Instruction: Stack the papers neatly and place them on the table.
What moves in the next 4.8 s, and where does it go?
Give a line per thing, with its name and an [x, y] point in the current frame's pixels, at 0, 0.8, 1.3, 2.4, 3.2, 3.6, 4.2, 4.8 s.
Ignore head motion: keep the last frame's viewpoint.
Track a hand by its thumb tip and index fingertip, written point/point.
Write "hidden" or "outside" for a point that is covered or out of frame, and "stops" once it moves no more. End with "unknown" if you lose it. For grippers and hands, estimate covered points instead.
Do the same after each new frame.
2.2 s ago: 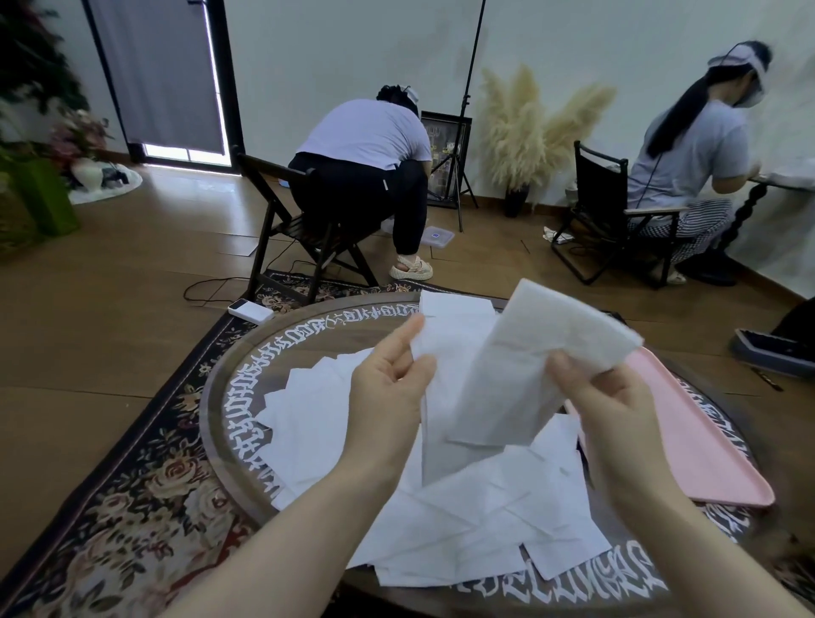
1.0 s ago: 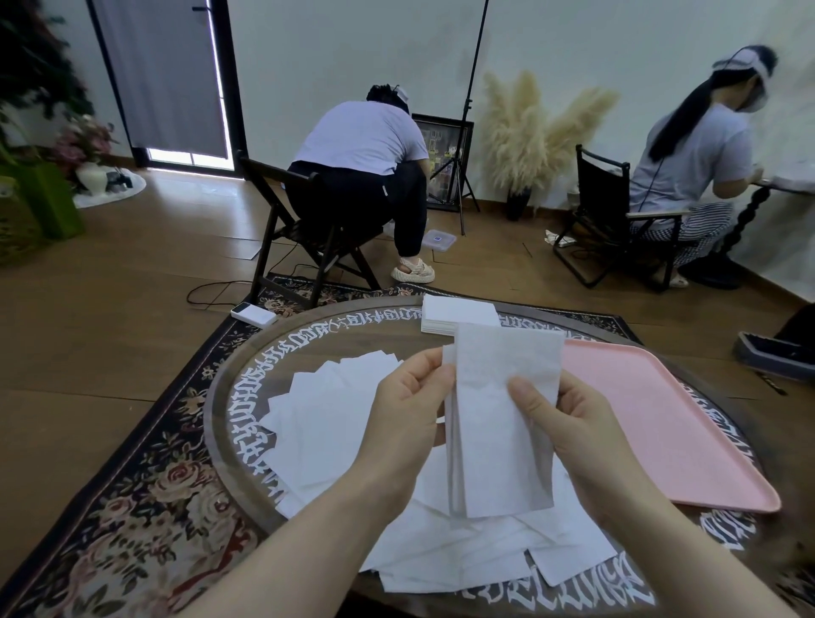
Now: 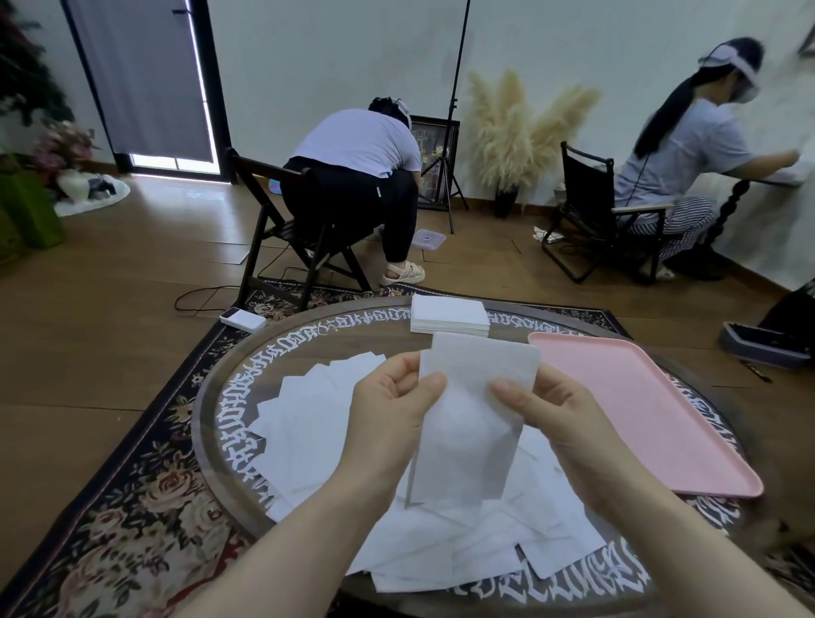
bunch of white paper napkins: [471, 418] [474, 438] [480, 434] [481, 428] [442, 403] [440, 408] [439, 408] [455, 287]
left hand: [444, 376]/[453, 359] [413, 356]/[434, 358] [434, 360]/[460, 362] [458, 378]/[454, 355] [404, 370]/[396, 345] [392, 411]/[379, 416] [385, 416]/[397, 417] [422, 284]/[423, 289]
right hand: [497, 382]/[479, 363] [498, 389]/[475, 379] [494, 384]/[477, 382] [494, 384]/[478, 370] [467, 436]/[473, 444] [474, 426]/[485, 427] [467, 434]/[466, 427] [487, 292]/[489, 294]

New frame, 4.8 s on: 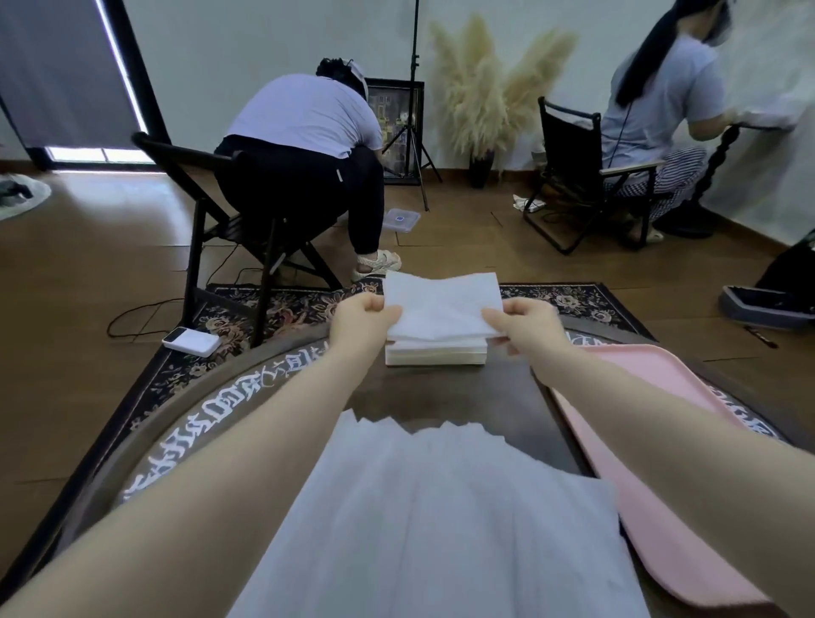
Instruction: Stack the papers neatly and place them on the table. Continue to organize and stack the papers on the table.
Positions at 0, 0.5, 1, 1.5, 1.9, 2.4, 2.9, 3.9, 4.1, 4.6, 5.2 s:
bunch of white paper napkins: [441, 308] [432, 326] [435, 328] stops
bunch of white paper napkins: hidden hidden hidden hidden hidden [566, 563] [566, 563] [566, 563] [576, 586] [573, 582] [673, 535]
left hand: [395, 308]/[397, 314] [384, 322]/[386, 311] [384, 322]/[387, 311] [402, 342]/[400, 320] [378, 372]/[380, 340] [386, 612]/[382, 517] outside/[387, 561] outside/[396, 546] outside/[401, 548] outside/[408, 542] outside/[413, 544]
right hand: [483, 311]/[487, 315] [476, 329]/[477, 313] [488, 335]/[480, 324] [468, 340]/[474, 328] [486, 372]/[492, 361] [533, 505]/[541, 501] [583, 533]/[610, 556] [576, 567]/[599, 583] outside outside/[557, 593] [740, 561]/[700, 498]

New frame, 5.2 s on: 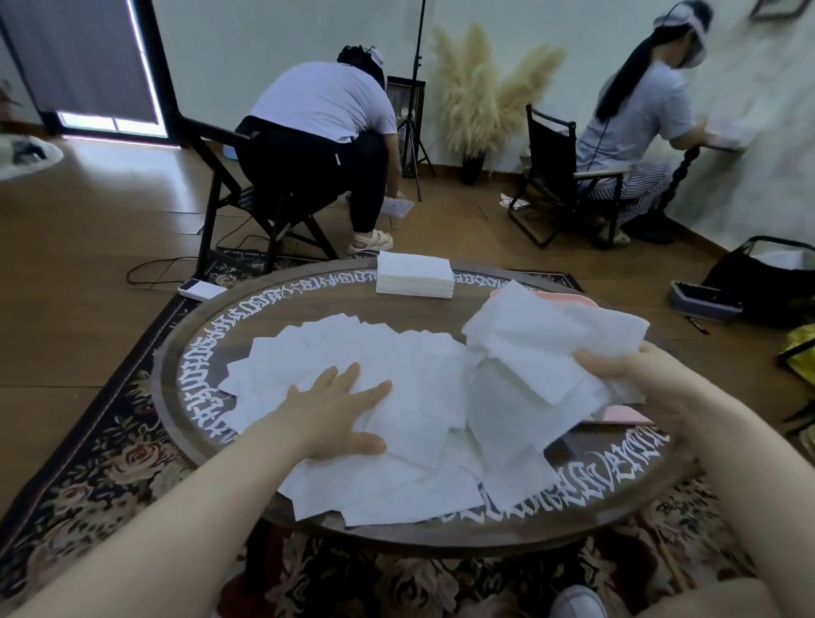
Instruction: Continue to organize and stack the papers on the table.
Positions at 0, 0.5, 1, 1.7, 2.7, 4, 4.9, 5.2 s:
bunch of white paper napkins: [545, 363] [452, 335] [426, 354] [439, 390] [510, 340] [421, 346] stops
left hand: [383, 440]/[388, 376] [389, 269]/[428, 305] [400, 343]/[397, 310] [407, 395]/[430, 329] [375, 381]/[368, 381] [377, 297]/[386, 287] [385, 297]/[388, 294] [377, 298]/[387, 299]
right hand: [569, 357]/[561, 339] [492, 341]/[476, 326] [442, 380]/[429, 358] [447, 364]/[446, 364] [524, 326]/[516, 325] [447, 332]/[435, 323] [446, 318]/[453, 296] [450, 320]/[449, 321]

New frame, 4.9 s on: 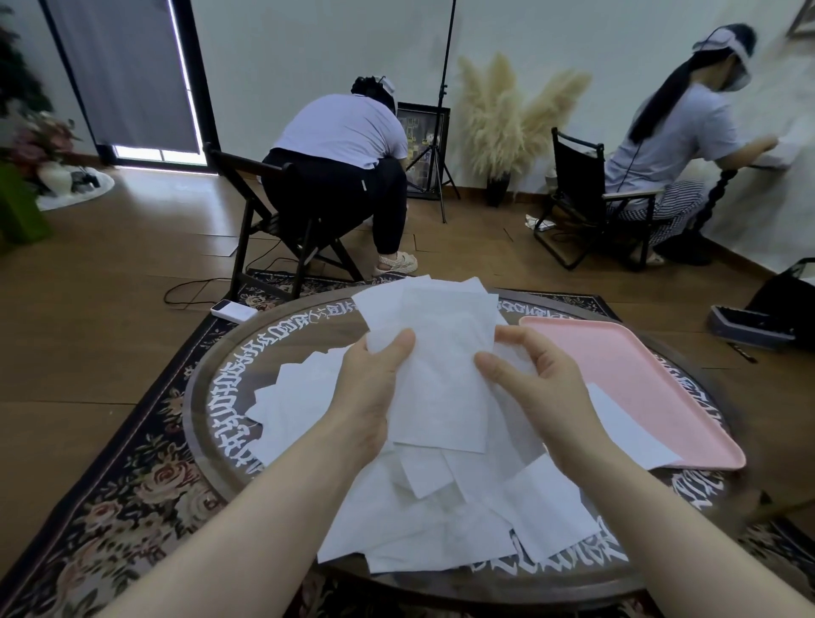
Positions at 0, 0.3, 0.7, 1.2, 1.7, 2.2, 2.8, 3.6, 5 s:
bunch of white paper napkins: [446, 380] [447, 384] [456, 386] [448, 386] [451, 385] [458, 371] [453, 386] [472, 376] [464, 380]
left hand: [413, 329]/[416, 327] [405, 331]/[415, 331] [432, 361]/[423, 332] [401, 326]/[417, 319] [395, 321]/[415, 323] [364, 316]/[386, 315] [370, 302]/[420, 321] [434, 339]/[441, 336] [428, 338]/[433, 334]
right hand: [477, 354]/[483, 330] [480, 355]/[479, 356] [512, 343]/[504, 346] [474, 365]/[469, 342] [474, 377]/[470, 354] [509, 349]/[502, 335] [478, 379]/[461, 361] [509, 329]/[497, 318] [504, 337]/[499, 341]

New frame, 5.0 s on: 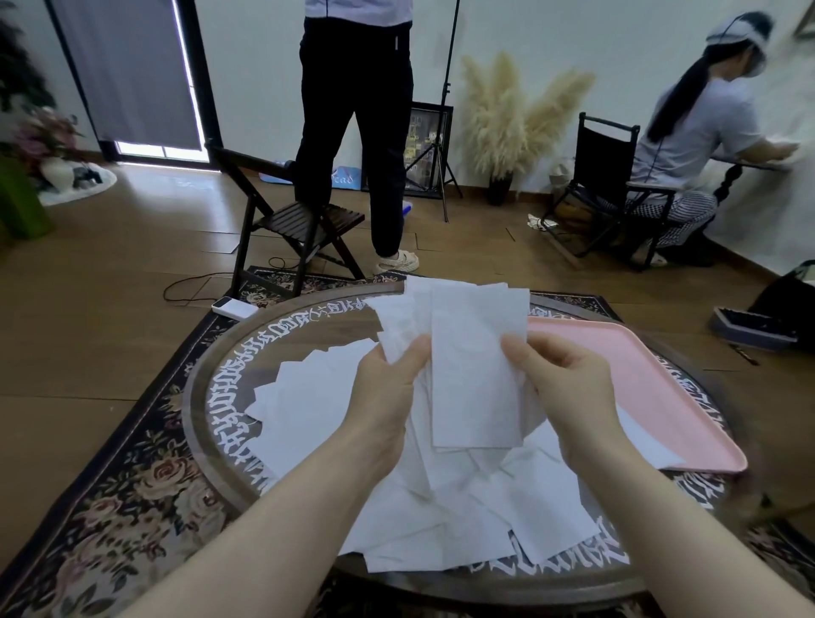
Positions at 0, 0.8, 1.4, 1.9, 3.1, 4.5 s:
bunch of white paper napkins: [465, 380] [470, 385] [470, 384] [464, 385] [480, 389] [498, 363]
left hand: [429, 337]/[433, 333] [438, 336]/[446, 334] [439, 331]/[453, 333] [447, 351]/[445, 331] [464, 368]/[475, 355] [450, 317]/[459, 348]
right hand: [506, 337]/[500, 341] [504, 339]/[500, 341] [505, 339]/[502, 342] [487, 357]/[473, 345] [491, 364]/[495, 324] [530, 330]/[526, 314]

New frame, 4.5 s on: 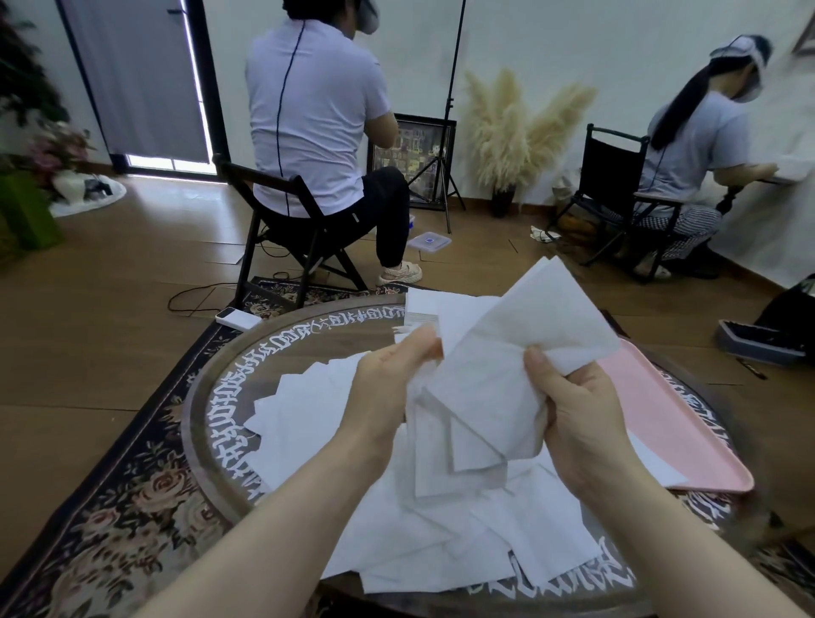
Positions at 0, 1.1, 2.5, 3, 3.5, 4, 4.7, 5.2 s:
bunch of white paper napkins: [497, 380] [481, 403] [476, 423] [471, 416] [464, 390] [478, 404] [491, 401] [486, 398]
left hand: [448, 333]/[457, 363] [445, 354]/[462, 359] [459, 390]/[467, 372] [456, 365]/[461, 363] [430, 356]/[413, 301] [451, 389]/[445, 309] [444, 368]/[457, 322] [433, 345]/[455, 357]
right hand: [529, 347]/[525, 330] [497, 362]/[491, 346] [492, 395]/[495, 337] [490, 393]/[480, 358] [555, 347]/[531, 334] [507, 368]/[486, 359] [528, 352]/[502, 341] [543, 344]/[525, 335]

